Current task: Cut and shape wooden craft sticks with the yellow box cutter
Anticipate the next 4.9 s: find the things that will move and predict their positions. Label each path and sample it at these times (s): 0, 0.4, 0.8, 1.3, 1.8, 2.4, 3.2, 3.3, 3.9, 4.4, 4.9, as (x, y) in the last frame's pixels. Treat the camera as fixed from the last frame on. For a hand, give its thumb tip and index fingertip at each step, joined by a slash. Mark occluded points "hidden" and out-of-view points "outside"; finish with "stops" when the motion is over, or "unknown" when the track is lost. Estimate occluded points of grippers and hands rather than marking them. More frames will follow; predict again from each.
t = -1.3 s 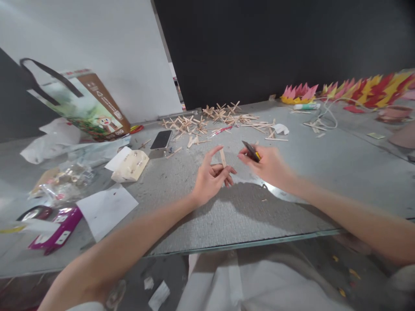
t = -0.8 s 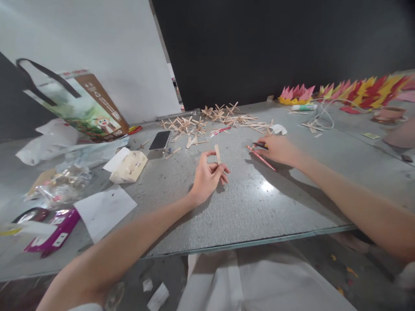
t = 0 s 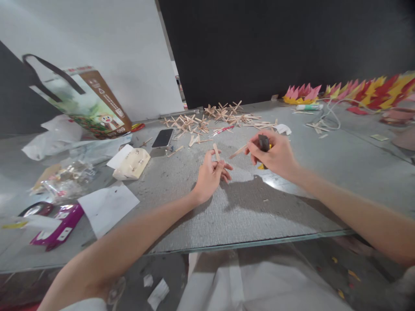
yellow and black box cutter: (263, 147) (259, 157) (250, 164) (250, 167) (251, 167) (248, 170) (258, 138) (256, 137) (246, 132) (233, 136) (232, 136)
notched wooden craft stick: (217, 153) (218, 154) (217, 155) (219, 157) (220, 157) (221, 154) (222, 136) (222, 132) (221, 127) (220, 130) (223, 138)
plain wooden craft stick: (239, 152) (233, 155) (230, 160) (232, 164) (232, 163) (231, 162) (248, 141) (247, 140) hidden hidden hidden
left hand: (226, 159)/(221, 156) (227, 160)/(221, 153) (224, 162)/(221, 154) (224, 165)/(224, 154) (224, 165)/(224, 153) (225, 163)/(222, 147) (228, 140)/(222, 142) (228, 134)/(221, 138) (224, 128)/(221, 138) (223, 130)/(221, 132) (228, 141)/(229, 143)
right hand: (247, 144)/(252, 150) (242, 154)/(250, 161) (238, 163)/(241, 170) (238, 167)/(243, 177) (238, 165)/(251, 179) (239, 170)/(239, 177) (254, 141)/(263, 146) (253, 140)/(261, 145) (236, 116)/(231, 114) (235, 129)/(227, 125) (233, 127)/(229, 130)

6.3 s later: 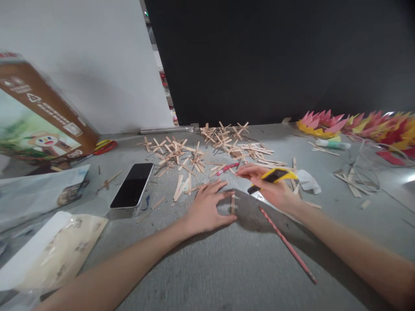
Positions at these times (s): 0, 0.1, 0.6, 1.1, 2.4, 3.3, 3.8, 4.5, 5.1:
yellow and black box cutter: (273, 178) (271, 168) (246, 173) (247, 174) (254, 175) (251, 176) stops
left hand: (237, 220)/(235, 194) (237, 221)/(235, 194) (239, 220)/(232, 197) stops
right hand: (252, 176)/(244, 175) (254, 164)/(248, 164) (234, 168)/(247, 181) (236, 171)/(248, 182) (239, 172)/(250, 186) (235, 176)/(248, 189) (240, 174)/(251, 188) (239, 176)/(251, 191) (235, 180)/(248, 193)

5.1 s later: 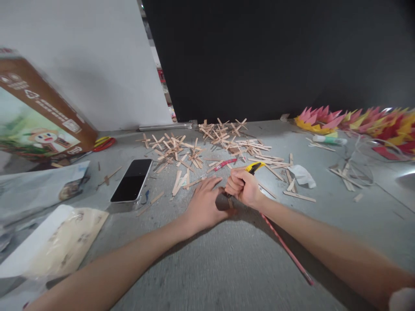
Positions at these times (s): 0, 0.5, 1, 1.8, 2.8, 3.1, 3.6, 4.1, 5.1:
yellow and black box cutter: (248, 173) (249, 176) (252, 175) (252, 175) (249, 173) (255, 168) (262, 163) (260, 163) (253, 171)
notched wooden craft stick: (231, 202) (232, 203) (231, 202) (231, 202) (231, 201) (230, 202) (231, 205) (221, 198) (226, 200)
left hand: (234, 214)/(228, 193) (237, 212)/(231, 189) (237, 212)/(229, 191) (238, 213)/(229, 192) (237, 212)/(231, 190) (236, 213)/(229, 192) (239, 216)/(231, 197) (218, 182)/(215, 193) (230, 209)/(226, 197)
right hand: (231, 175)/(244, 186) (229, 175)/(242, 189) (236, 174)/(246, 188) (235, 175)/(246, 188) (231, 174)/(242, 187) (239, 165)/(247, 179) (246, 160)/(254, 173) (245, 161)/(252, 174) (236, 172)/(247, 185)

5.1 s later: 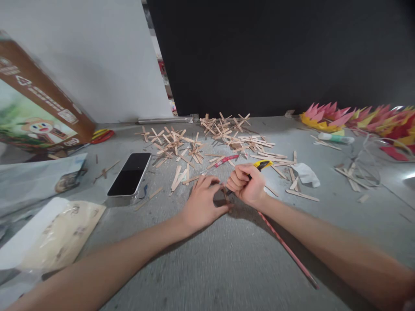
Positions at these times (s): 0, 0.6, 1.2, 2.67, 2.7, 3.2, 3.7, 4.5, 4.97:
yellow and black box cutter: (255, 168) (253, 170) (251, 175) (241, 169) (242, 168) (263, 155) (270, 167) (261, 192) (254, 190)
notched wooden craft stick: (226, 197) (227, 197) (228, 198) (223, 196) (223, 196) (229, 206) (225, 190) (219, 164) (220, 165)
plain wooden craft stick: (269, 190) (269, 190) (269, 190) (269, 190) (269, 190) (269, 190) (254, 183) (234, 174) (231, 171)
left hand: (230, 207)/(226, 194) (232, 206)/(226, 194) (232, 206)/(226, 193) (226, 205)/(225, 196) (226, 205)/(225, 196) (221, 200)/(223, 204) unknown
right hand: (238, 168)/(249, 182) (235, 171)/(247, 184) (231, 181)/(246, 192) (224, 179)/(239, 186) (225, 177)/(240, 185) (245, 151)/(253, 167) (271, 153)/(251, 164) (243, 185)/(238, 176) (242, 185)/(236, 172)

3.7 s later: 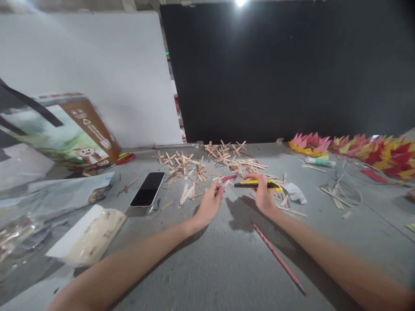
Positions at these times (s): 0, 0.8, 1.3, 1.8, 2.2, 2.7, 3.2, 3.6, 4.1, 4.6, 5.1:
yellow and black box cutter: (259, 184) (253, 204) (248, 202) (247, 201) (250, 202) (243, 193) (267, 192) (253, 201) (240, 190) (240, 192) (237, 201)
notched wooden craft stick: (226, 204) (221, 182) (221, 182) (221, 182) (220, 181) (220, 182) (220, 183) (221, 183) (224, 183) (224, 183) (227, 189)
plain wooden craft stick: (243, 193) (231, 188) (228, 186) (228, 187) (230, 186) hidden hidden hidden (229, 193) stops
right hand: (258, 173)/(246, 182) (239, 199)/(235, 191) (239, 199)/(233, 187) (238, 199)/(231, 187) (239, 198)/(233, 187) (248, 190)/(239, 185) (262, 200)/(271, 197) (257, 206)/(261, 206) (237, 193)/(238, 194) (240, 194)/(236, 195) (246, 200)/(236, 199)

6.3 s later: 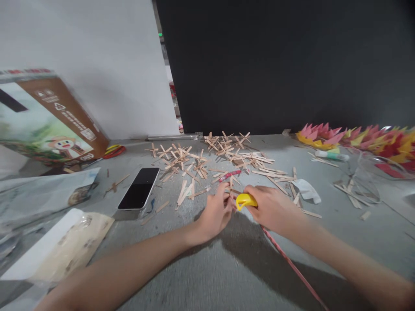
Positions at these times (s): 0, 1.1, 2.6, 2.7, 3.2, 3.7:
yellow and black box cutter: (246, 201) (246, 204) (266, 187) (262, 186) (253, 186) (251, 185)
notched wooden craft stick: (231, 186) (238, 195) (240, 205) (240, 203) (246, 205) (218, 203)
plain wooden craft stick: (236, 192) hidden (250, 185) (248, 183) (241, 182) (241, 181)
left hand: (235, 203)/(235, 189) (233, 207)/(241, 191) (247, 209)/(249, 219) (247, 205)/(248, 211) (251, 205)/(241, 212) (221, 204)/(218, 212)
right hand: (252, 203)/(246, 202) (248, 209)/(244, 211) (262, 187)/(255, 186) (264, 188)/(254, 185) (258, 186)/(250, 184) (256, 186)/(250, 184)

